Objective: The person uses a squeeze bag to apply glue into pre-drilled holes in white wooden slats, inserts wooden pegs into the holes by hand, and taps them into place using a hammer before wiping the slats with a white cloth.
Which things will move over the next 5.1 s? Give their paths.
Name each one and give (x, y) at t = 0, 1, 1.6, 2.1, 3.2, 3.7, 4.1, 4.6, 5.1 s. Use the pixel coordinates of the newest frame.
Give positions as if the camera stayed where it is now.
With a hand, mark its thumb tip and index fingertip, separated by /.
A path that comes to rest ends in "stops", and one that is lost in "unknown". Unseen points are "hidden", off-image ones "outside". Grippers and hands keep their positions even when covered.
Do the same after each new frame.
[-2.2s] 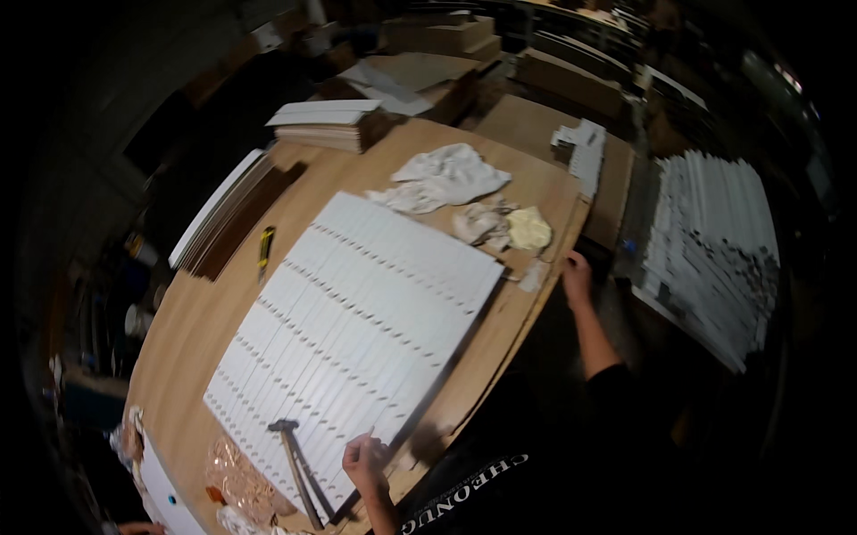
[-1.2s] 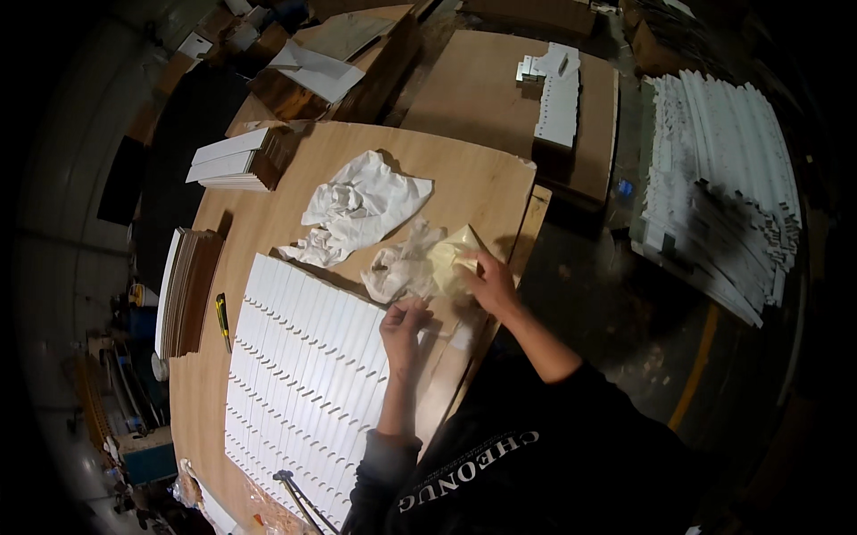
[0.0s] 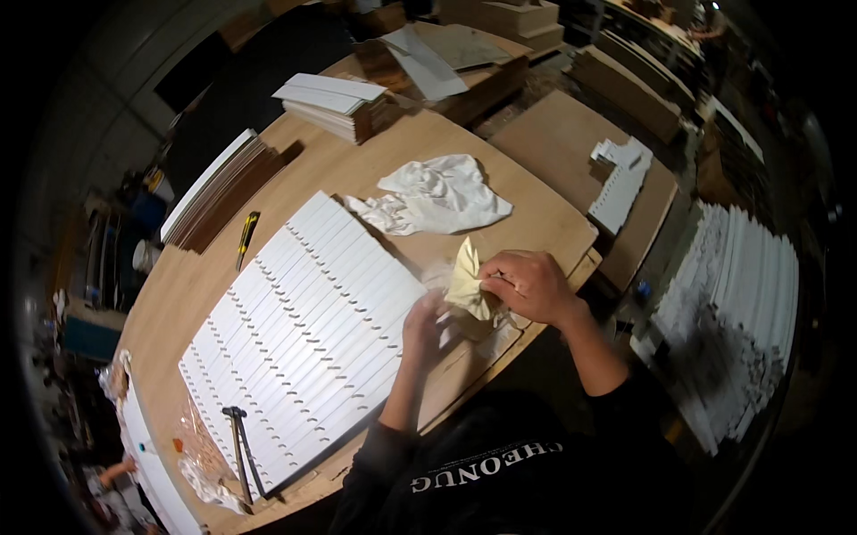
pale yellow glue squeeze bag: (467, 284) (398, 372) (269, 448) (239, 456) (214, 392) (214, 378) (214, 378) (215, 376) (209, 435)
small wooden peg: hidden hidden (316, 391) (287, 406) (249, 375) (243, 376) (256, 375) (247, 371) (242, 361)
left hand: (434, 296)/(449, 288) (351, 364)/(411, 338) (246, 444)/(262, 423) (217, 461)/(230, 434) (198, 384)/(209, 379) (221, 377)/(205, 366) (221, 378)/(204, 366) (222, 374)/(207, 363) (226, 437)/(206, 417)
right hand: (486, 280)/(489, 275) (407, 343)/(405, 334) (317, 396)/(312, 390) (288, 407)/(285, 402) (249, 373)/(248, 373) (244, 375)/(243, 374) (255, 376)/(249, 367) (248, 368)/(243, 363) (244, 358)/(247, 357)

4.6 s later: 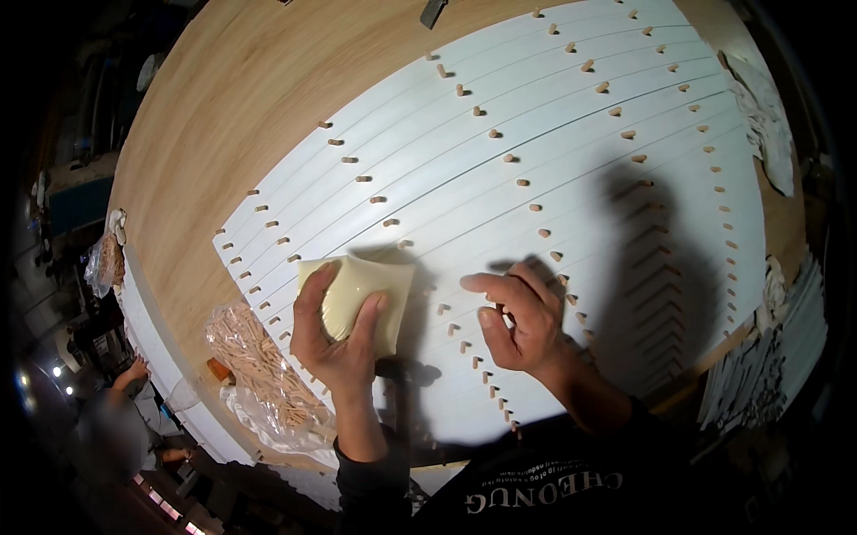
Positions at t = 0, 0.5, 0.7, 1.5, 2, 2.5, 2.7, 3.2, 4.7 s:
pale yellow glue squeeze bag: (359, 305) (353, 441) (410, 454) (413, 446) (427, 460) (488, 423) stops
small wooden peg: (491, 306) (442, 261) (424, 242) (431, 214) (429, 212) (446, 236) (445, 237) (440, 239) (454, 263)
left hand: (377, 292)/(328, 269) (389, 433)/(345, 414) (373, 450)/(387, 418) (366, 443)/(384, 409) (382, 458)/(409, 424) (454, 413)/(492, 384) stops
right hand: (492, 297)/(475, 280) (461, 259)/(458, 249) (433, 241)/(437, 236) (423, 233)/(431, 218) (424, 222)/(448, 208) (444, 249)/(439, 236) (446, 250)/(442, 238) (444, 248)/(437, 240) (453, 273)/(451, 261)

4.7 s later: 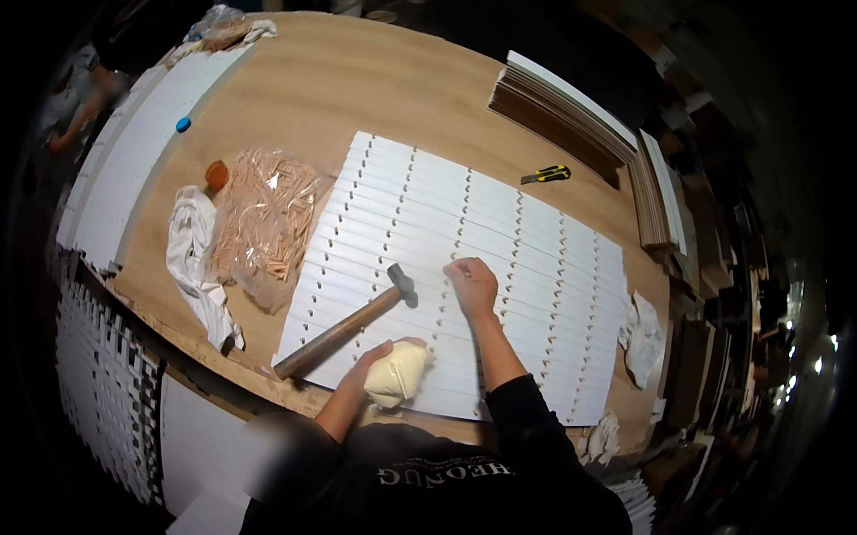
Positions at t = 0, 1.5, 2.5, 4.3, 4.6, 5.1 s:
pale yellow glue squeeze bag: (396, 373) (395, 373) (402, 356) (421, 255) (415, 253) (356, 304)
small wooden peg: (455, 265) (492, 258) (477, 262) (471, 269) (462, 269) (448, 259)
left hand: (387, 339)/(421, 346) (386, 340)/(420, 344) (369, 319)/(412, 315) (426, 245)/(426, 226) (416, 241)/(414, 223) (345, 280)/(337, 264)
right hand: (451, 269)/(453, 264) (499, 252)/(491, 256) (485, 264)/(483, 260) (473, 272)/(477, 267) (462, 271)/(463, 268) (449, 268)/(448, 268)

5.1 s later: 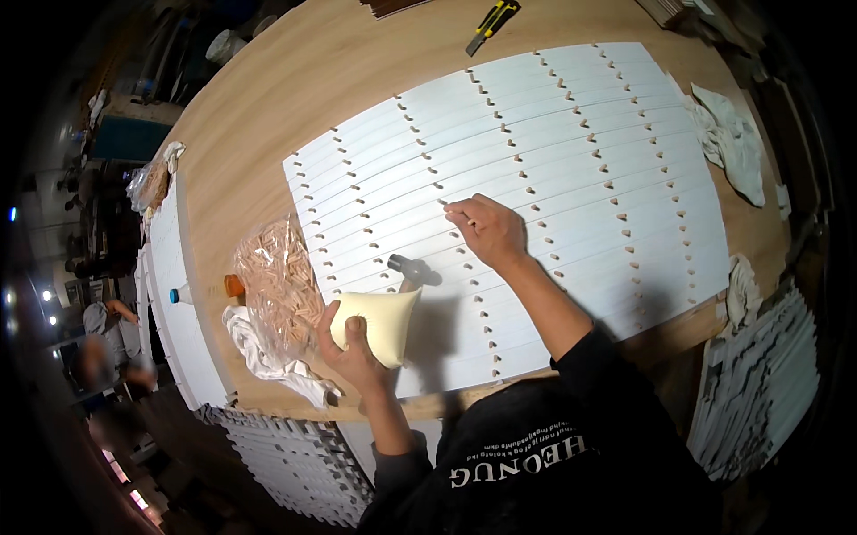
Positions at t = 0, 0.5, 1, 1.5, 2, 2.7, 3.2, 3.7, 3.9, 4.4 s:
pale yellow glue squeeze bag: (376, 325) (442, 362) (462, 351) (465, 349) (466, 349) (461, 352) (406, 266) (414, 249) stops
small wooden peg: (446, 205) (451, 206) (462, 217) (464, 216) (462, 217) (480, 216) (489, 217) (483, 224) stops
left hand: (348, 316)/(337, 304) (394, 335)/(434, 319) (420, 321)/(462, 312) (425, 320)/(468, 309) (427, 319)/(472, 307) (417, 323)/(461, 310) (398, 250)/(378, 236) (411, 230)/(393, 216) stops
right hand: (452, 215)/(453, 213) (457, 216)/(454, 207) (462, 229)/(461, 221) (462, 227)/(461, 219) (463, 216)/(460, 213) (489, 209)/(472, 206) (498, 215)/(492, 210) (490, 221)/(486, 215) stops

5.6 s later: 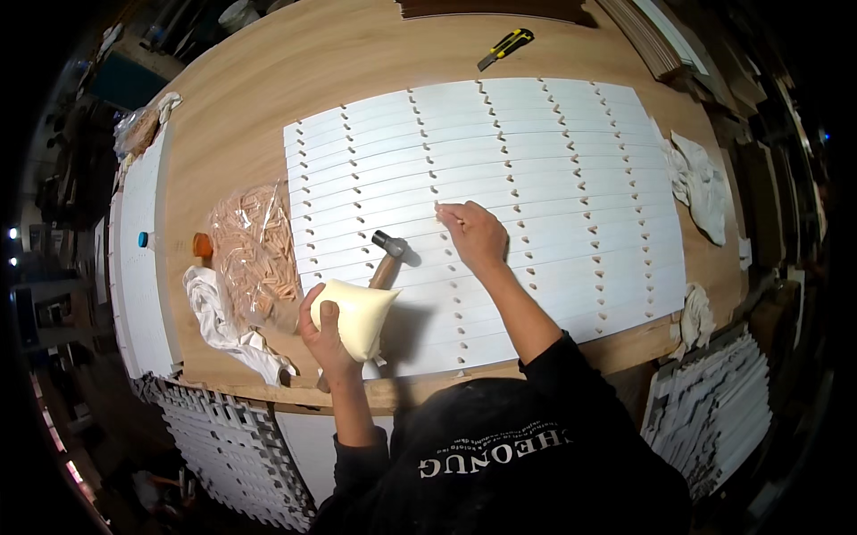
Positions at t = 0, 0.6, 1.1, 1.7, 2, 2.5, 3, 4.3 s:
pale yellow glue squeeze bag: (356, 318) (361, 337) (394, 370) (543, 340) (627, 338) (705, 270) (703, 249) (703, 249)
left hand: (326, 302)/(323, 288) (317, 324)/(333, 299) (338, 347)/(387, 316) (516, 311)/(556, 298) (613, 296)/(634, 304) (701, 253)/(698, 247) (677, 239)/(670, 219) (534, 337)/(554, 329)
right hand: (442, 216)/(442, 214) (444, 208)/(454, 210) (427, 210)/(443, 210) (553, 385)/(567, 361) (652, 344)/(651, 336) (725, 273)/(720, 267) (699, 281)/(703, 270) (517, 414)/(524, 371)

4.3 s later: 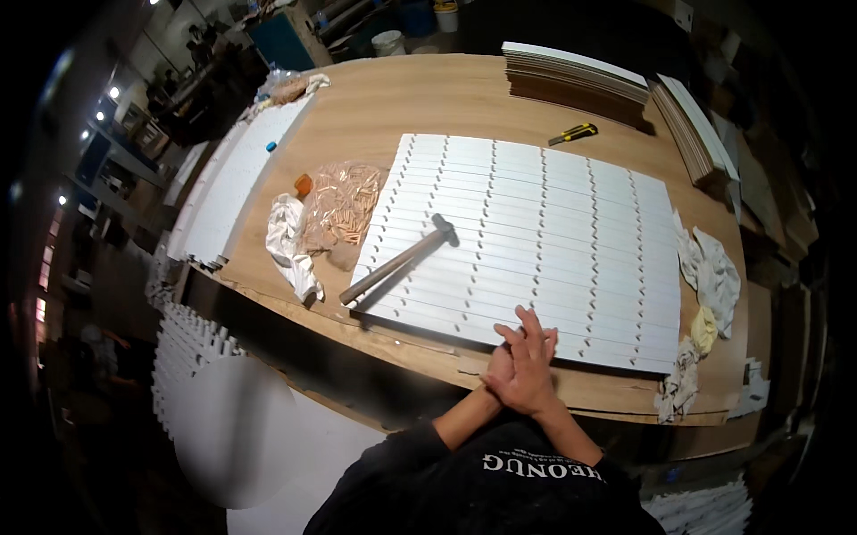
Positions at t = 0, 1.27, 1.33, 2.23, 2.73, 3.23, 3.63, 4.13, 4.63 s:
small stained off-white rag: (679, 380) (679, 380) (679, 380) (674, 390) (546, 327) (449, 220) (437, 226) stops
left hand: (522, 331)/(540, 330) (258, 270)/(263, 275) (251, 262)/(257, 270) (328, 258)/(320, 252) (537, 345)/(544, 323) (466, 218)/(466, 212) (472, 225)/(462, 225) (467, 235)/(467, 226) (472, 233)/(470, 228)
right hand: (484, 371)/(501, 330) (506, 292)/(506, 289) (508, 292)/(507, 289) (679, 399)/(686, 400) (550, 353)/(550, 333) (487, 286)/(489, 275) (486, 286)/(484, 283) (489, 281)/(489, 272) (491, 239)/(488, 229)

